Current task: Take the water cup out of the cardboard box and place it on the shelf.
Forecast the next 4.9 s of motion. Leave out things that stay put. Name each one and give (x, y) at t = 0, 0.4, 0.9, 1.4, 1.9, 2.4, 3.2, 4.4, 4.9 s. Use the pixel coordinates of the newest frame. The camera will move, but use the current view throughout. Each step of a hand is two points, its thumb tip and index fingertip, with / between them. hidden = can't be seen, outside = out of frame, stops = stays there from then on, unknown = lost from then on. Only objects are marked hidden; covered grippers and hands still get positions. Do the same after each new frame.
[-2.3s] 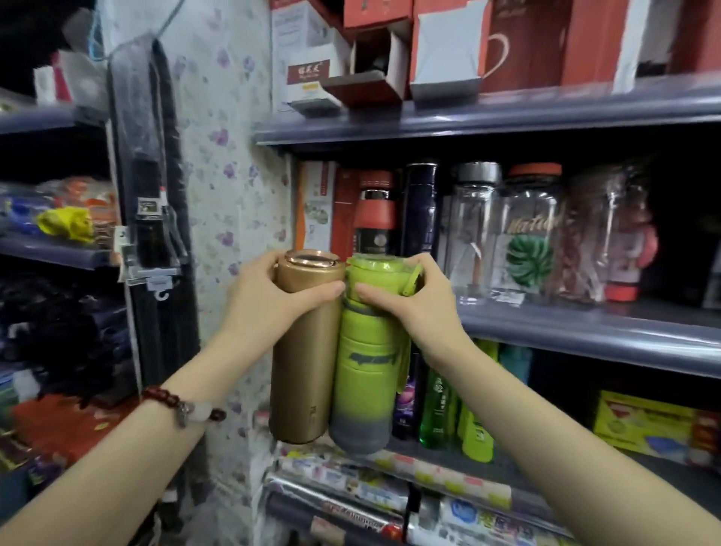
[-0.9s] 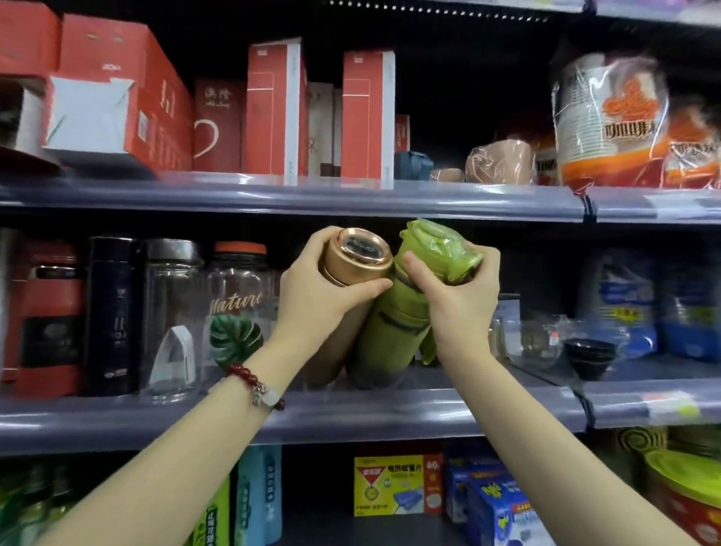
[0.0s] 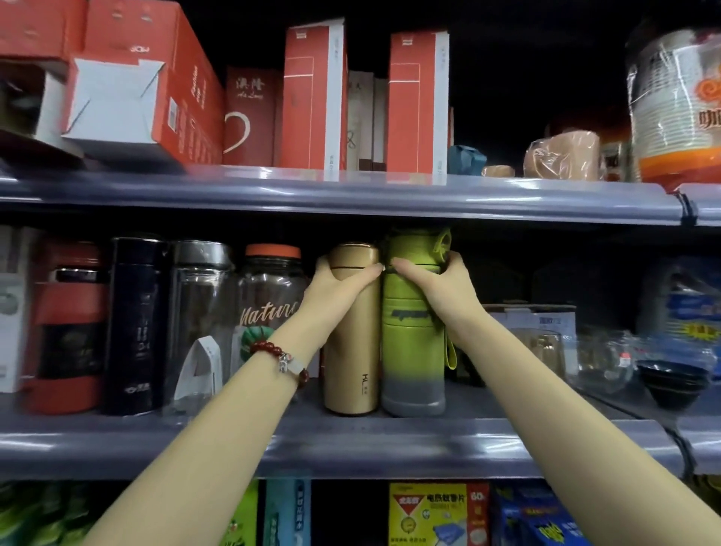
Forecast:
gold thermos: (351, 329) (355, 325) (359, 325) (364, 326) (371, 327) stops
green sport bottle: (413, 323) (417, 319) (420, 321) (428, 321) (434, 320) stops
clear bottle with silver lid: (198, 326) (198, 326) (198, 326) (198, 326) (198, 326) (198, 326) (198, 326) (197, 327) (219, 326)
clear Nature bottle with orange lid: (270, 315) (270, 315) (270, 315) (270, 315) (270, 315) (270, 315) (270, 315) (266, 326) (283, 325)
left hand: (386, 263)/(341, 253) (403, 327)/(334, 283) (377, 389)/(333, 311) (382, 392)/(344, 313) (395, 335)/(351, 304) (403, 344)/(359, 312) (353, 338)/(328, 322) (210, 343)/(197, 331) (242, 367)/(224, 337)
right hand: (389, 255)/(418, 249) (392, 346)/(429, 301) (410, 384)/(416, 345) (408, 386)/(419, 336) (416, 366)/(430, 326) (412, 365)/(448, 330) (404, 337)/(467, 276) (231, 366)/(291, 324) (231, 376)/(314, 319)

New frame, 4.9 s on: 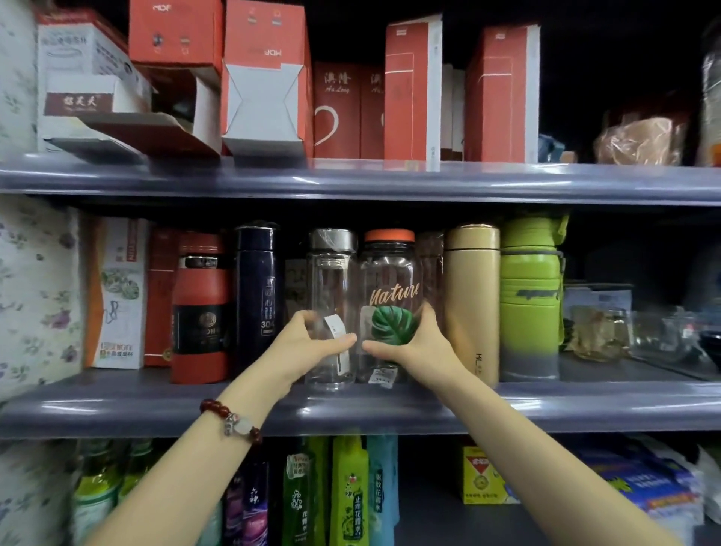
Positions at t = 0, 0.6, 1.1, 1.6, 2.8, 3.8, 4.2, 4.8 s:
left hand: (367, 341)/(324, 318) (361, 364)/(337, 321) (316, 336)/(296, 308) (159, 311)/(139, 297) (198, 366)/(205, 317) (204, 366)/(201, 333) (163, 375)/(168, 359) outside
right hand: (358, 349)/(408, 300) (368, 349)/(421, 308) (381, 340)/(437, 281) (217, 343)/(288, 295) (220, 349)/(269, 308) (238, 350)/(282, 335) (258, 366)/(281, 330) outside

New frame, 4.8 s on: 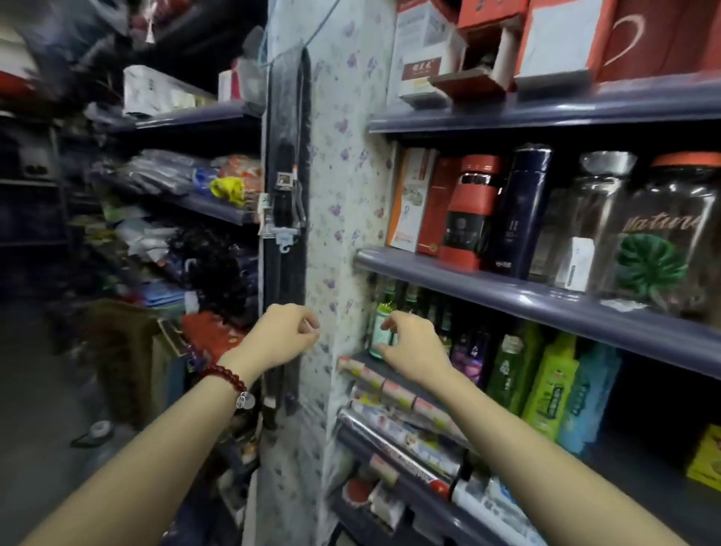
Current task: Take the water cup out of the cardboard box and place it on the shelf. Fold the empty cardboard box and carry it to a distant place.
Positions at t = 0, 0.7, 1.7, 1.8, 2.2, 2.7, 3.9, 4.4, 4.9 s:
left hand: (318, 331)/(318, 328) outside outside outside outside outside outside outside outside
right hand: (378, 342)/(384, 328) outside outside outside outside outside outside outside outside

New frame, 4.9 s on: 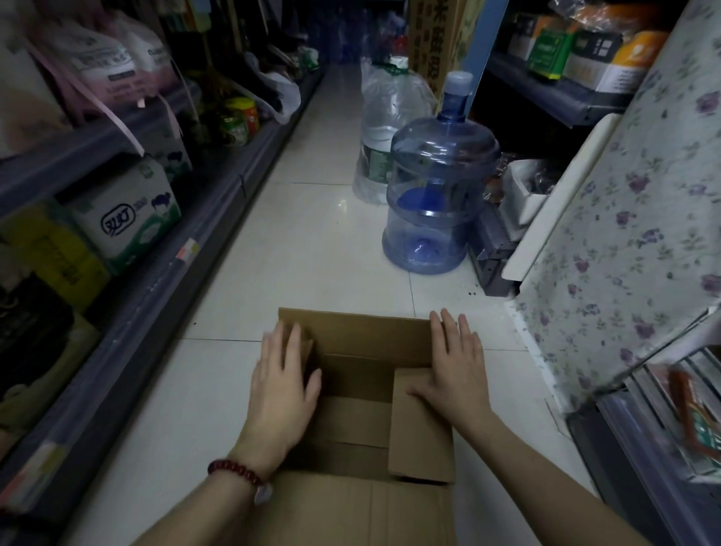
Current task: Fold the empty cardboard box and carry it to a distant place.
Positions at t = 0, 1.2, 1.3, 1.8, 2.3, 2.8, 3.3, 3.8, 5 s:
brown cardboard box: (355, 422) (358, 424) (357, 416) (350, 415) (351, 414) (350, 402) (349, 388) (348, 388) hidden
left hand: (319, 363)/(294, 319) (309, 409)/(294, 370) (311, 402)/(293, 364) (305, 404)/(290, 362) (299, 365)/(291, 360) (297, 375)/(294, 362) (298, 352)/(297, 370) (301, 392)/(294, 357) unknown
right hand: (406, 386)/(435, 315) (401, 415)/(414, 371) (393, 422)/(408, 374) (387, 520)/(389, 402) (387, 467)/(375, 383) (394, 468)/(384, 406) (394, 363)/(420, 309) (382, 380)/(413, 334) unknown

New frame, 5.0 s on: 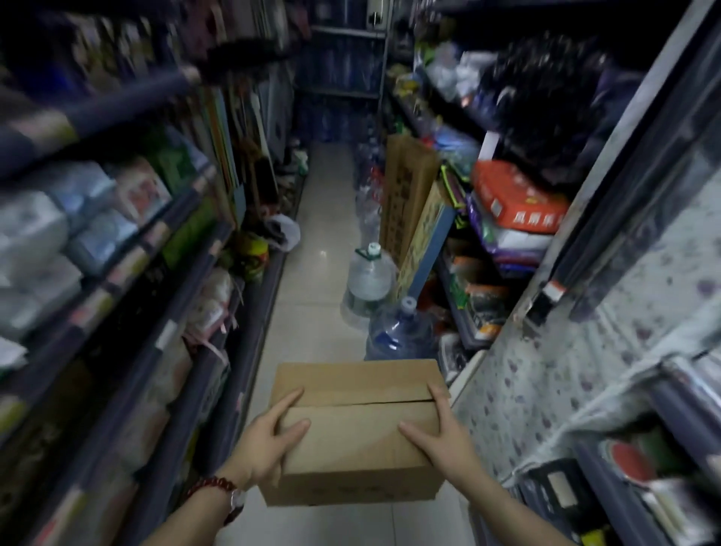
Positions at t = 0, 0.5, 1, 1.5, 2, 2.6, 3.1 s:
brown cardboard box: (356, 428) (334, 349) (331, 306) (318, 224) (312, 196) (313, 197) (305, 246)
left hand: (307, 422)/(306, 389) (279, 332)/(276, 298) (284, 290)/(281, 265) (283, 213)/(276, 200) (287, 186)/(283, 179) (293, 191)/(290, 186) (288, 244)/(286, 235)
right hand: (400, 423)/(429, 382) (389, 335)/(427, 298) (374, 292)/(408, 267) (349, 212)/(371, 199) (335, 186)/(355, 179) (331, 191)/(347, 187) (319, 247)/(335, 241)

